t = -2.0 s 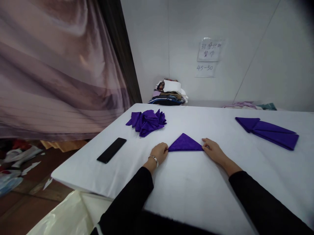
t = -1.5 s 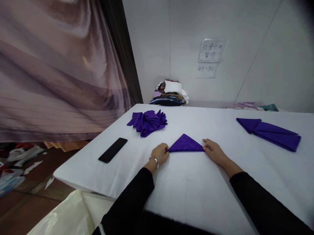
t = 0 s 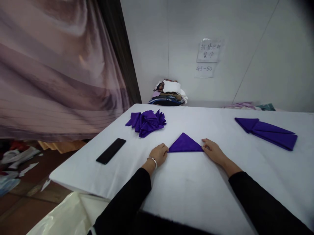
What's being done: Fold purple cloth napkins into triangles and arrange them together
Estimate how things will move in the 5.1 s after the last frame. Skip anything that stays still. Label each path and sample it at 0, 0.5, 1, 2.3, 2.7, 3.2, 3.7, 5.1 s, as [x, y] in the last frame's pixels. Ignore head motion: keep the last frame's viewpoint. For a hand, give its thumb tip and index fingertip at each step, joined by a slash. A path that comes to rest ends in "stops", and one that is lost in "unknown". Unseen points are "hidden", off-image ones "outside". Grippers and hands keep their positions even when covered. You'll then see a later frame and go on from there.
left hand: [165, 152]/[169, 152] [171, 147]/[167, 153] [170, 150]/[177, 149] [173, 149]/[170, 151] [166, 151]/[166, 152] [194, 148]/[191, 139] [194, 151]/[191, 140] [175, 153]/[169, 142]
right hand: [203, 148]/[203, 149] [204, 148]/[203, 147] [205, 150]/[201, 150] [203, 148]/[205, 152] [205, 149]/[206, 153] [204, 149]/[206, 153] [204, 146]/[203, 141] [192, 150]/[193, 139]

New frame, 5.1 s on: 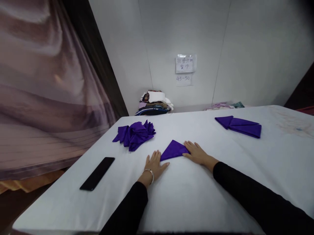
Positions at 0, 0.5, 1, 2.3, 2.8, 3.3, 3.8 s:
left hand: [168, 161]/[161, 151] [181, 152]/[175, 143] [174, 154]/[177, 145] [169, 163]/[161, 150] [168, 157]/[160, 149] [175, 163]/[167, 152] [163, 161]/[161, 155]
right hand: [183, 154]/[183, 144] [183, 154]/[183, 143] [164, 151]/[164, 141] [182, 150]/[182, 139] [183, 151]/[184, 142] unknown

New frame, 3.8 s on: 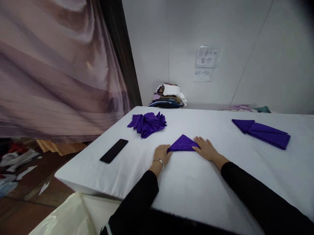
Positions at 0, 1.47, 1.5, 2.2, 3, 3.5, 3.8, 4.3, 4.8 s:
left hand: [171, 152]/[170, 146] [188, 148]/[186, 138] [188, 148]/[186, 138] [186, 148]/[186, 138] [190, 147]/[185, 138] unknown

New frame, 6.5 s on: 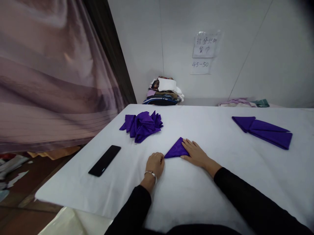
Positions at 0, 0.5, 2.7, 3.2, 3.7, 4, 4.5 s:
left hand: [162, 159]/[164, 159] [172, 156]/[171, 153] unknown

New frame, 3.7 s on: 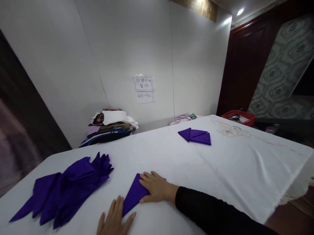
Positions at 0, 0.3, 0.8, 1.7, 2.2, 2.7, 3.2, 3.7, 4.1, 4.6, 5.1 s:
purple napkin folded into a triangle: [139, 191] [140, 190] [141, 190] [142, 190] [143, 190] [141, 191] [142, 192] [142, 193] [146, 187] [142, 188] [141, 186]
left hand: [128, 218]/[127, 204] [144, 189]/[137, 177] [148, 188]/[140, 176] [148, 191]/[142, 178] [147, 193]/[142, 179] [130, 217]/[118, 204] [120, 224]/[122, 218] [113, 230]/[117, 221] [150, 190]/[145, 177] [148, 196]/[139, 182] [133, 200]/[129, 187]
right hand: [140, 205]/[138, 180] [140, 204]/[137, 179] [142, 202]/[139, 178] [145, 201]/[142, 178] [144, 200]/[141, 179] [151, 197]/[147, 177] unknown

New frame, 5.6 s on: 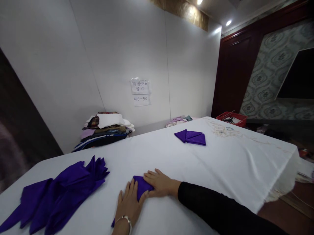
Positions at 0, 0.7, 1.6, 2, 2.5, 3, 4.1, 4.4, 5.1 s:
purple napkin folded into a triangle: [139, 189] [141, 189] [141, 190] [141, 189] [145, 181] [152, 206] stops
left hand: [144, 193]/[137, 182] [146, 189]/[138, 179] [144, 187]/[138, 179] [141, 186]/[138, 184] [145, 188]/[149, 186] [166, 225]/[161, 210] [163, 223]/[154, 197] [150, 233]/[138, 210] [127, 226]/[124, 223]
right hand: [146, 199]/[143, 177] [151, 197]/[148, 176] [152, 198]/[148, 179] [154, 188]/[150, 177] [156, 169]/[152, 169] [162, 172]/[157, 168] [154, 194]/[149, 180] unknown

